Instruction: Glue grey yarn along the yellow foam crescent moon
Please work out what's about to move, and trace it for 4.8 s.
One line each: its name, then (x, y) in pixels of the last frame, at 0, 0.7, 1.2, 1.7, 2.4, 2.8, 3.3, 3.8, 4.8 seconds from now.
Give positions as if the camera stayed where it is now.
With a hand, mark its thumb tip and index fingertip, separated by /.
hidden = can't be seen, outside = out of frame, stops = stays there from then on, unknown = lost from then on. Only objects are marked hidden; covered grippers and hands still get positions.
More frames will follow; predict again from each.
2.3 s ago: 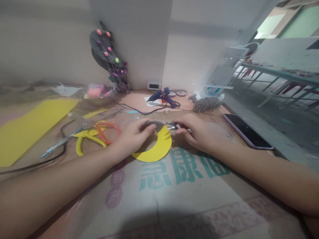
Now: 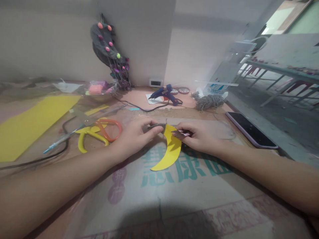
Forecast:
yellow foam crescent moon with grey yarn tip: (173, 144) (179, 130) (175, 138) (173, 143) (173, 142) (171, 144) (168, 144) (164, 151) (159, 154)
small dark thread snips: (181, 132) (190, 115) (184, 125) (182, 130) (182, 129) (181, 130) (180, 130) (179, 134) (170, 134)
left hand: (163, 127)/(160, 131) (153, 118)/(154, 113) (160, 123)/(160, 124) (162, 125)/(160, 131) (161, 123)/(157, 134) (164, 128)/(157, 134) (160, 127)/(159, 132) (161, 125)/(157, 134) (159, 126)/(156, 138)
right hand: (175, 135)/(176, 139) (179, 117)/(183, 124) (175, 127)/(179, 133) (174, 133)/(175, 137) (173, 131)/(176, 136) (173, 133)/(176, 138) (172, 134)/(178, 140) (169, 140)/(172, 144) (173, 136)/(167, 133)

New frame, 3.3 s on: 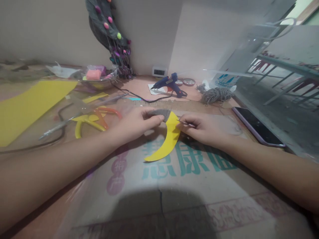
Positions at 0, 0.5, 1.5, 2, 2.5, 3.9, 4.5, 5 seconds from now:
yellow foam crescent moon with grey yarn tip: (171, 137) (167, 143) (161, 147) (160, 145) (160, 145) (162, 146) (169, 140) (169, 140)
small dark thread snips: (185, 123) (184, 126) (174, 127) (172, 127) (171, 128) (174, 125) (186, 119) (184, 123)
left hand: (164, 119)/(162, 123) (165, 116)/(160, 126) (163, 117)/(159, 129) (164, 117)/(158, 129) (164, 117)/(157, 129) (166, 118)/(159, 129) (163, 112)/(161, 123) (169, 121)/(163, 127)
right hand: (176, 126)/(181, 133) (173, 133)/(175, 137) (178, 128)/(171, 125) (177, 128)/(172, 127) (175, 130)/(171, 127) (178, 126)/(173, 123) (177, 125)/(177, 123) (175, 126)/(178, 133)

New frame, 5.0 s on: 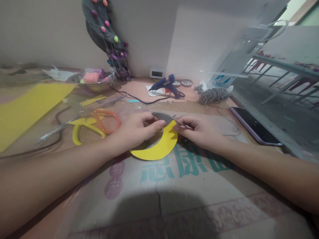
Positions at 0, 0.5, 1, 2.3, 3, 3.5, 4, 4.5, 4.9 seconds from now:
yellow foam crescent moon with grey yarn tip: (167, 141) (168, 141) (167, 143) (166, 151) (172, 130) (183, 124) (176, 128) (175, 127) (171, 129)
small dark thread snips: (182, 124) (183, 124) (182, 124) (173, 126) (192, 134) (213, 97) (210, 132) (186, 158) (178, 129)
left hand: (167, 123)/(161, 129) (165, 120)/(158, 132) (166, 120)/(161, 130) (164, 123)/(158, 135) (163, 115)/(161, 123) unknown
right hand: (173, 127)/(176, 134) (172, 127)/(175, 133) (171, 128)/(175, 134) (178, 129)/(171, 123) (180, 135)/(178, 132) (199, 102)/(195, 100) (190, 125)/(184, 117) (183, 137)/(170, 130) (180, 126)/(174, 126)

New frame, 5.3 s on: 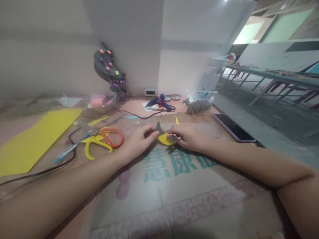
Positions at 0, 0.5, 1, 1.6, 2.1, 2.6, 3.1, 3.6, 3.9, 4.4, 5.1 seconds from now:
yellow foam crescent moon with grey yarn tip: (166, 139) (170, 138) (179, 144) (180, 148) (181, 153) (182, 149) (182, 151) (182, 154) (182, 152) (179, 143) (172, 133)
small dark thread snips: (173, 138) (193, 112) (173, 127) (170, 130) (168, 133) (169, 130) (168, 131) (169, 132) (170, 131) (174, 124) (185, 112)
left hand: (159, 132)/(157, 137) (155, 127)/(156, 131) (158, 128)/(159, 132) (159, 129)/(159, 134) (159, 131)/(161, 135) (160, 131)/(161, 135) (160, 132)/(161, 136) (161, 133)/(160, 138) (161, 132)/(161, 137) (159, 130)/(157, 139) (155, 126)/(153, 135)
right hand: (174, 135)/(170, 137) (180, 114)/(177, 118) (175, 127)/(170, 126) (169, 135)/(164, 132) (169, 137)/(163, 135) (169, 136)/(164, 133) (169, 136)/(164, 133) (169, 137)/(164, 134) (169, 135)/(165, 132) (170, 127)/(172, 132) (176, 116)/(178, 120)

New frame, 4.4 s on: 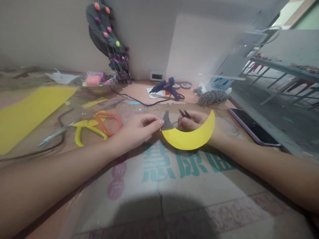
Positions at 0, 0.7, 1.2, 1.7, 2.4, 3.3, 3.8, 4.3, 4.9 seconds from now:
yellow foam crescent moon with grey yarn tip: (189, 140) (181, 126) (184, 128) (182, 129) (184, 119) (179, 138) (178, 142) stops
small dark thread snips: (185, 116) (201, 102) (202, 102) (200, 102) (202, 100) (181, 142) (173, 133) stops
left hand: (165, 122)/(161, 131) (160, 115)/(157, 127) (164, 122)/(158, 134) (164, 118)/(156, 131) (160, 114)/(155, 126) (166, 124)/(158, 137) stops
right hand: (180, 119)/(180, 125) (188, 106)/(189, 112) (189, 105)/(187, 109) (186, 107)/(185, 110) (191, 104)/(193, 100) (177, 150)/(174, 139) (176, 133)/(173, 131) stops

